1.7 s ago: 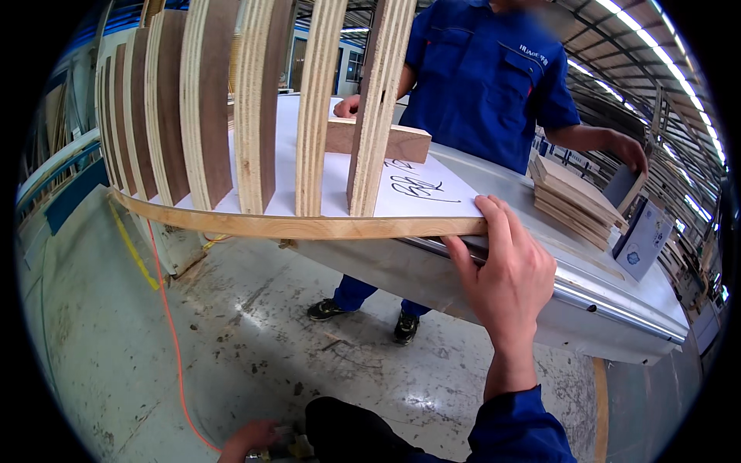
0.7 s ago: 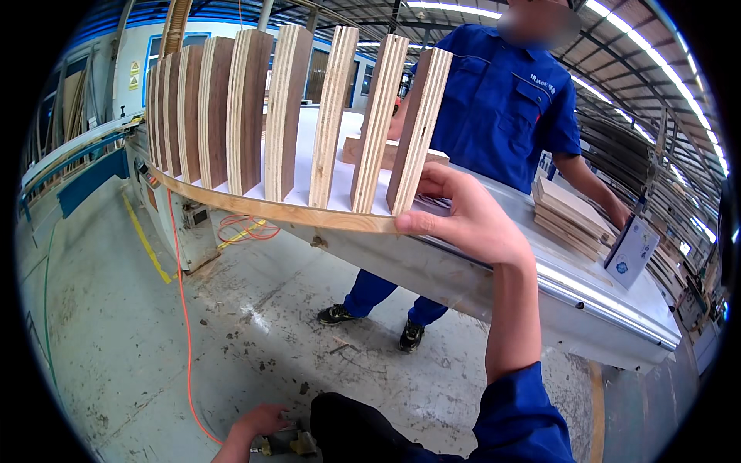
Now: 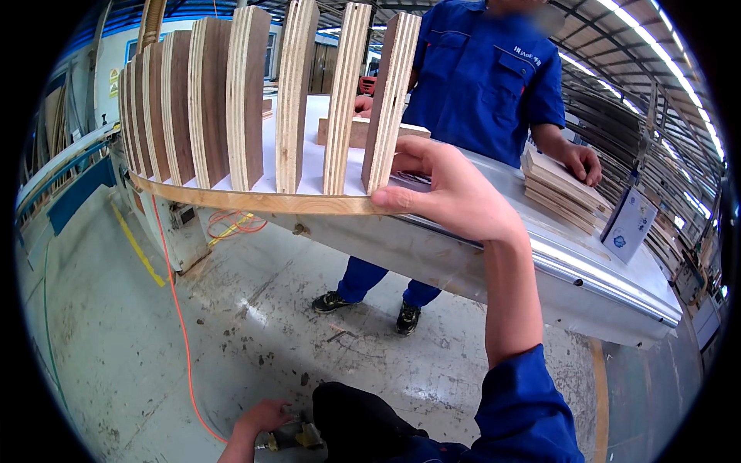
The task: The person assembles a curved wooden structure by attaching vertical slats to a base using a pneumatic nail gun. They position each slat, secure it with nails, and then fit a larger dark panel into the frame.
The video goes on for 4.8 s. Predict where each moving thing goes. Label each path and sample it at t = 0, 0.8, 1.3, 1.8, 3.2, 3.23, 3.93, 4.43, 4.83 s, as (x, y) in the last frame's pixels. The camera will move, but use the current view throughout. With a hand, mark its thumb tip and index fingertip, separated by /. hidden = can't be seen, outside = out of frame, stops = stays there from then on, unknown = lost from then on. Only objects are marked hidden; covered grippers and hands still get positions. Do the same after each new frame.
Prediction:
walnut-faced plywood slat: (390, 104) (312, 311) (294, 370) (299, 403) (300, 427) stops
beige plywood panel with grey back: (565, 181) (565, 181) (565, 181) (545, 146) (522, 61) (529, 72) (450, 110) (455, 115) (496, 116)
left hand: (293, 418)/(290, 405) (359, 383)/(344, 319) (302, 387)/(291, 382) (303, 397)/(289, 393) (404, 75)/outside (402, 54)/outside (344, 52)/outside (347, 44)/(360, 8) (362, 49)/(377, 5)
right hand: (371, 197)/(371, 155) (366, 390)/(366, 348) (565, 200)/(571, 168) (565, 194)/(559, 162) (588, 66)/(558, 61) (594, 62)/(565, 56) (454, 86)/(460, 82) (445, 81)/(449, 78) (471, 124)/(479, 103)

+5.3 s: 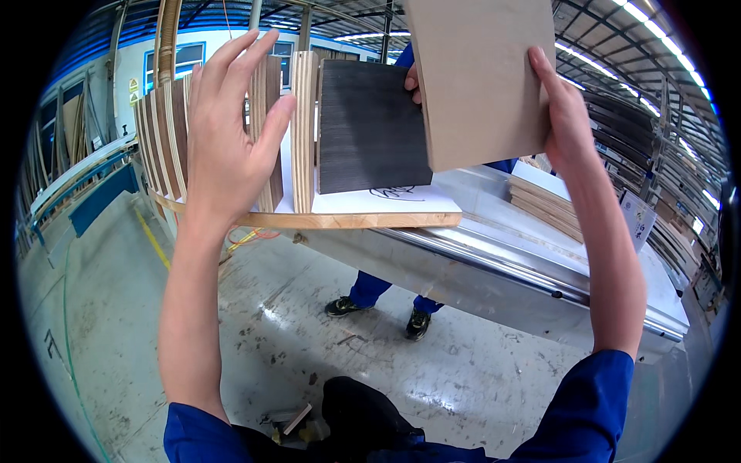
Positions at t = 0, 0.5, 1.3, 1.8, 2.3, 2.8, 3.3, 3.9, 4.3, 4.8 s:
beige plywood panel with grey back: (484, 75) (487, 87) (525, 82) (494, 83) (652, 173) (460, 439) (448, 450) stops
dark grey wood-grain panel: (370, 127) (370, 127) (370, 127) (370, 127) (370, 127) (370, 127) (370, 127) (431, 131) (394, 134) (390, 132)
left hand: (278, 95)/(277, 36) (294, 134)/(273, 57) (299, 84)/(308, 51) (296, 82)/(304, 51) (297, 77)/(303, 46) (299, 78)/(304, 47) (307, 79)/(311, 48) (307, 90)/(310, 49) (307, 99)/(311, 50) (314, 96)/(313, 49)
right hand: (532, 54)/(517, 74) (542, 101)/(512, 106) (568, 94)/(536, 95) (538, 94)/(506, 100) (585, 136)/(572, 158) (482, 434)/(477, 450) (491, 382)/(500, 369) (460, 85)/(458, 81) (424, 75)/(417, 73) (414, 77)/(409, 79)

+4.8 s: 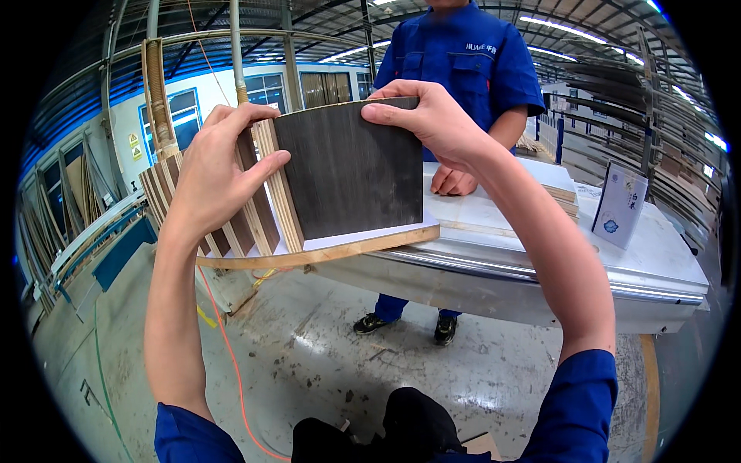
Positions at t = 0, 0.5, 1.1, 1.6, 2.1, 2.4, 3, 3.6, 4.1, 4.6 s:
dark grey wood-grain panel: (354, 169) (357, 168) (374, 166) (373, 168) (375, 169) (375, 172) (375, 165) (371, 175) (351, 181) (364, 174)
left hand: (282, 155)/(272, 113) (277, 151)/(272, 113) (313, 162)/(307, 108) (314, 179)/(305, 122) (314, 202)/(300, 140) (328, 210)/(313, 141) unknown
right hand: (364, 114)/(366, 113) (390, 156)/(386, 135) (421, 207)/(424, 209) (434, 231)/(430, 219) (436, 231)/(434, 219) (435, 230)/(435, 220) (444, 226)/(445, 218) (444, 233)/(441, 226) (439, 245)/(420, 223) (430, 248)/(415, 223)

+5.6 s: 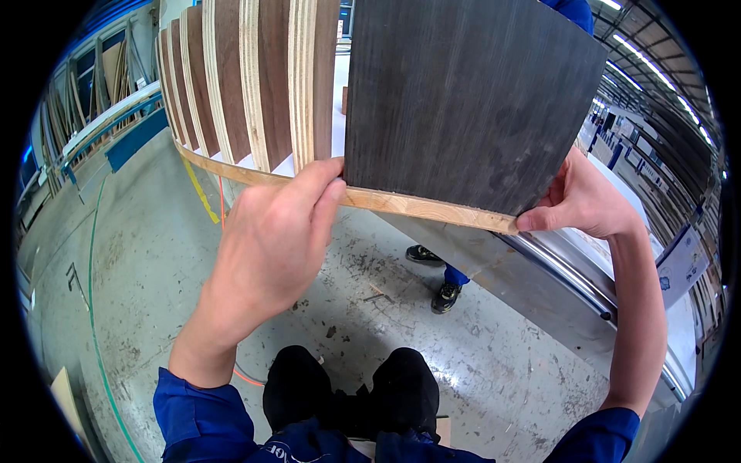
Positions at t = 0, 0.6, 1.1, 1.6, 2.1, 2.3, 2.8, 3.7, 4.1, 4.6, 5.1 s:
dark grey wood-grain panel: (465, 106) (456, 104) (463, 105) (460, 127) (509, 53) (479, 77) (473, 91) (465, 102) stops
left hand: (336, 189)/(335, 168) (324, 181)/(330, 173) (340, 212)/(336, 164) (392, 255)/(366, 174) (401, 27)/(382, 12) outside (333, 150)/(335, 108) (336, 173)/(326, 173) (333, 177)/(325, 171) (335, 192)/(333, 166) (338, 183)/(337, 174)
right hand: (519, 221)/(507, 191) (520, 211)/(517, 202) (525, 197)/(507, 160) (543, 135)/(508, 148) (625, 89)/(562, 130) (550, 129)/(516, 118) (522, 168)/(508, 160) (517, 224)/(508, 201) (515, 223)/(507, 200) (513, 220)/(507, 195) (516, 220)/(508, 194)

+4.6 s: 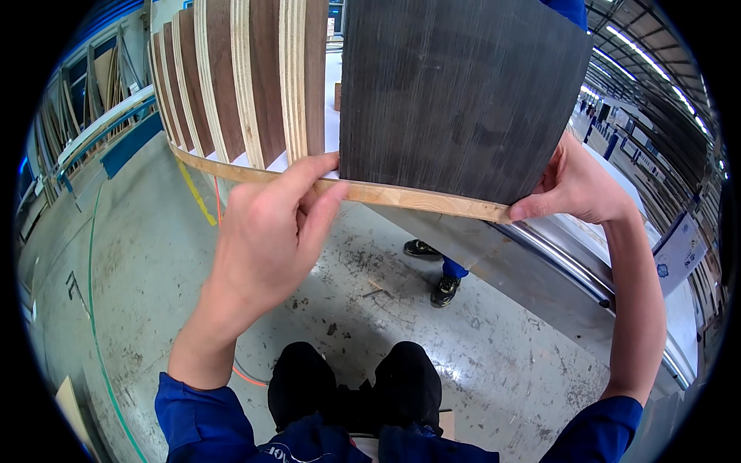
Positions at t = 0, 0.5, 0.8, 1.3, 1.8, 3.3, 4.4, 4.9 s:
left hand: (331, 187)/(329, 162) (334, 178)/(333, 170) (338, 209)/(330, 160) (333, 180)/(327, 157) (336, 174)/(331, 168) (337, 187)/(331, 169) (327, 179)/(328, 162) (328, 183)/(331, 168)
right hand: (509, 210)/(502, 185) (511, 209)/(503, 184) (512, 214)/(505, 186) (515, 206)/(510, 197) (513, 206)/(506, 196) (519, 202)/(507, 170) (519, 204)/(507, 178) (519, 202)/(507, 180)

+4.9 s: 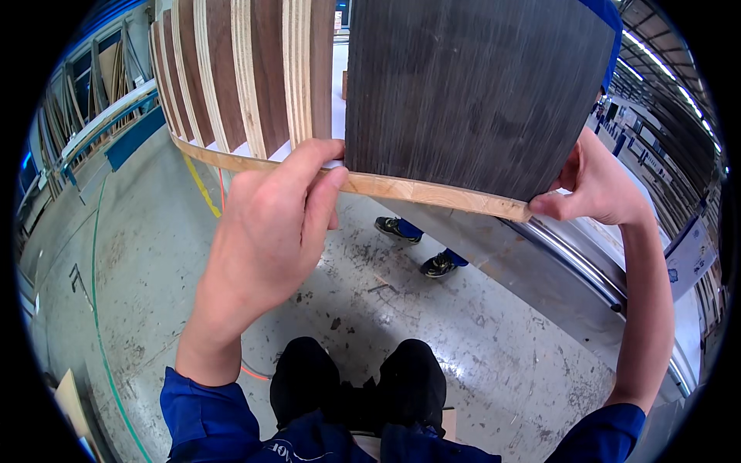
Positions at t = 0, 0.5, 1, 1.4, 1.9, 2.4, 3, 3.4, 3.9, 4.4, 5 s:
dark grey wood-grain panel: (471, 95) (470, 98) (470, 98) (471, 99) (460, 93) (459, 87) (469, 90) (473, 88) (474, 71) (506, 88) (523, 164)
left hand: (334, 173)/(337, 157) (342, 172)/(337, 159) (342, 174)/(335, 160) (341, 179)/(335, 159) (339, 178)/(329, 143) (339, 171)/(333, 148) (339, 182)/(336, 158) (345, 203)/(338, 155) (356, 204)/(342, 150) (385, 206)/(362, 171) (399, 282)/(391, 228)
right hand: (536, 198)/(524, 176) (535, 199)/(521, 175) (535, 200)/(521, 174) (535, 200)/(521, 175) (531, 205)/(533, 189) (530, 208)/(521, 186) (524, 204)/(513, 171) (526, 204)/(512, 144) (520, 171)/(513, 110) (561, 190)/(545, 150) (533, 235)/(521, 208)

